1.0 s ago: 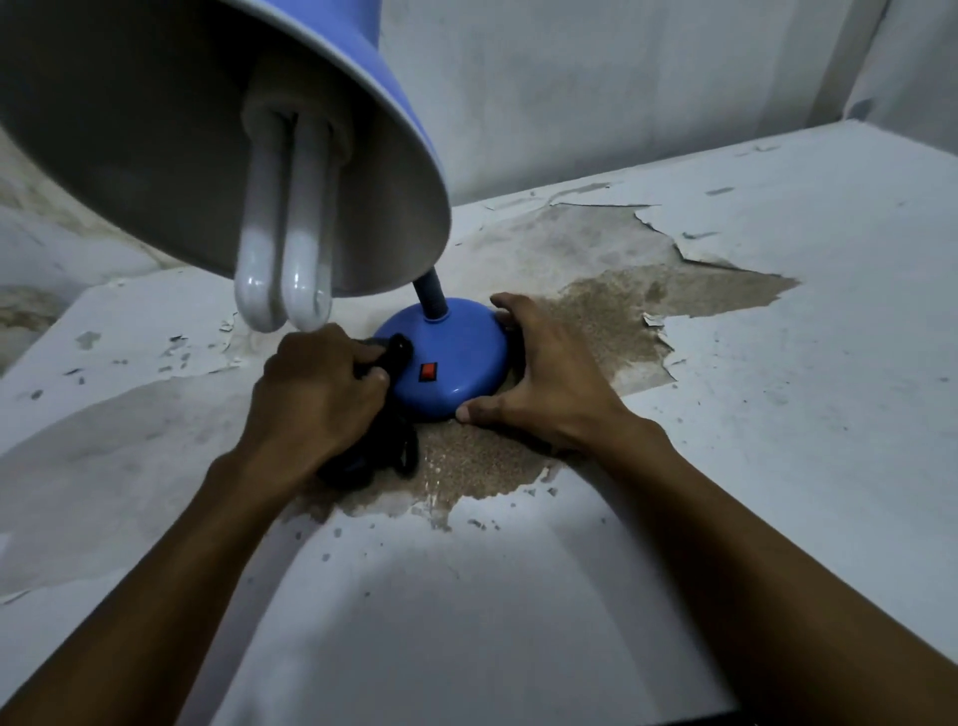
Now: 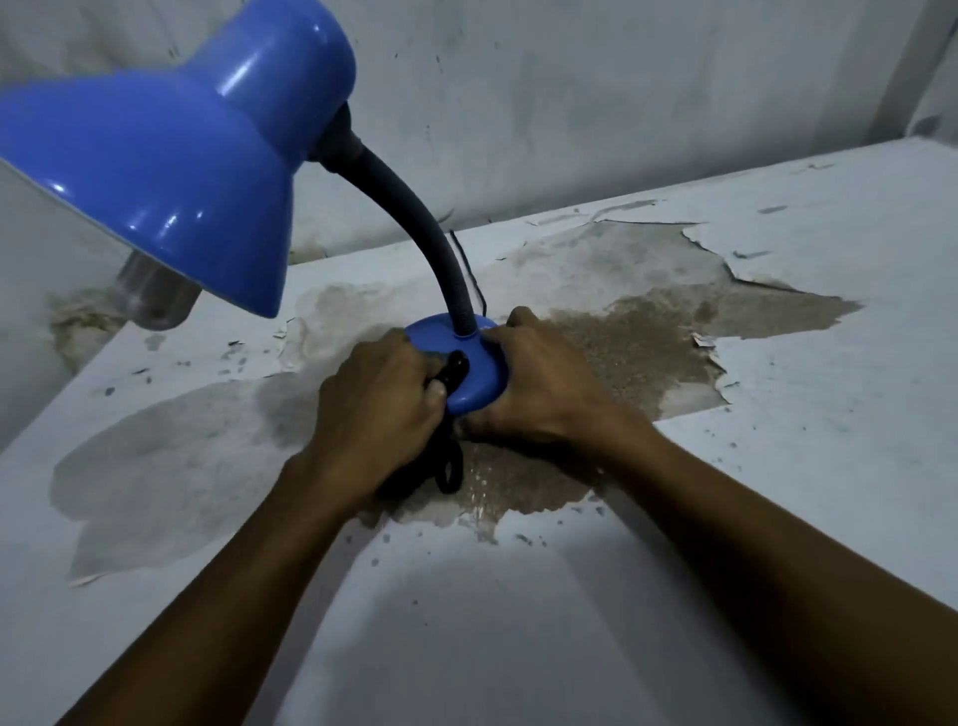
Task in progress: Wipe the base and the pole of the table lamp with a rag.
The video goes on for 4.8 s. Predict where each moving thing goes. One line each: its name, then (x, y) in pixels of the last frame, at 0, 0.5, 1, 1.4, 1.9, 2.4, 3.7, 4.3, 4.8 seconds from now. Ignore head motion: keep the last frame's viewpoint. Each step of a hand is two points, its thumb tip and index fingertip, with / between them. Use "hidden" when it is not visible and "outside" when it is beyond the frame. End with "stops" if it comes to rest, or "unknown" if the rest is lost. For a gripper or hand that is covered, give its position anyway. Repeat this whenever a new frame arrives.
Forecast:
blue table lamp: (469, 356) (479, 356) (488, 356) (452, 362) (457, 366) (438, 353) (440, 309) stops
dark rag: (433, 449) (436, 428) (452, 418) (409, 472) (400, 370) (370, 435) (494, 379) (595, 340) (603, 286)
left hand: (440, 362)/(454, 353) (439, 344)/(441, 339) (456, 337)/(463, 333) (405, 392)/(420, 369) (429, 318)/(451, 308) (368, 383)/(358, 407) (510, 326)/(514, 283) (559, 294)/(563, 301) (590, 272)/(543, 211)
right hand: (448, 418)/(471, 364) (466, 412)/(490, 328) (486, 408)/(497, 328) (487, 410)/(495, 327) (443, 415)/(491, 339) (428, 413)/(474, 335) (462, 299)/(463, 339) (626, 331)/(605, 314) (634, 271)/(638, 264)

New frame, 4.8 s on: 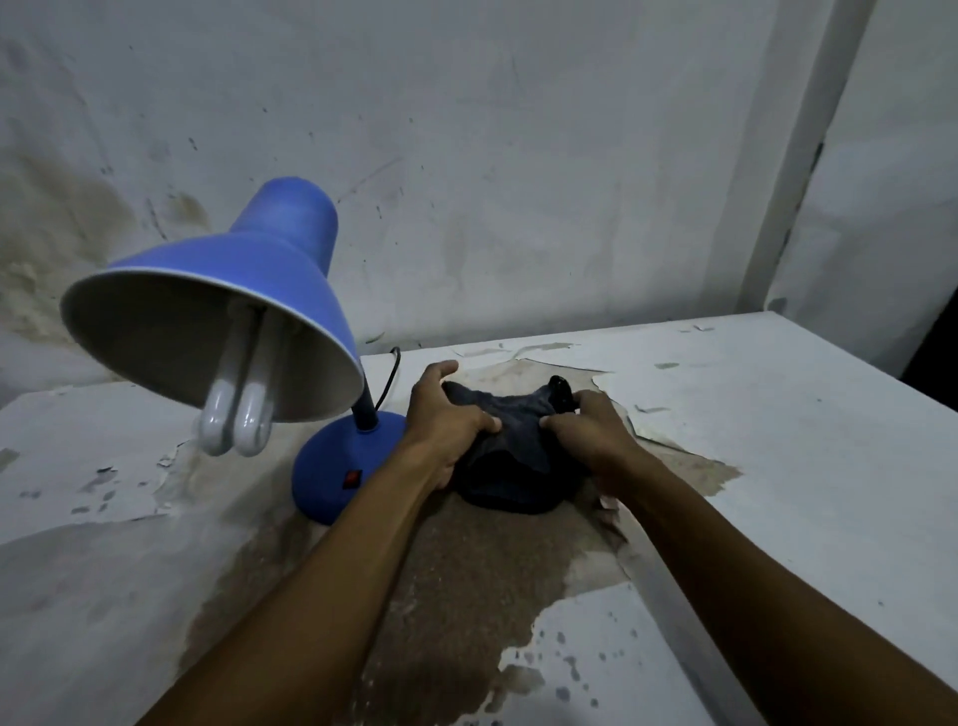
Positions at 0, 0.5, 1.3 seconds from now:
dark rag: (513, 445) (514, 442) (489, 448)
left hand: (503, 427)/(463, 360) (484, 426)/(456, 378) (463, 490)/(472, 439)
right hand: (545, 424)/(550, 415) (559, 433)/(579, 418) (501, 449)/(524, 405)

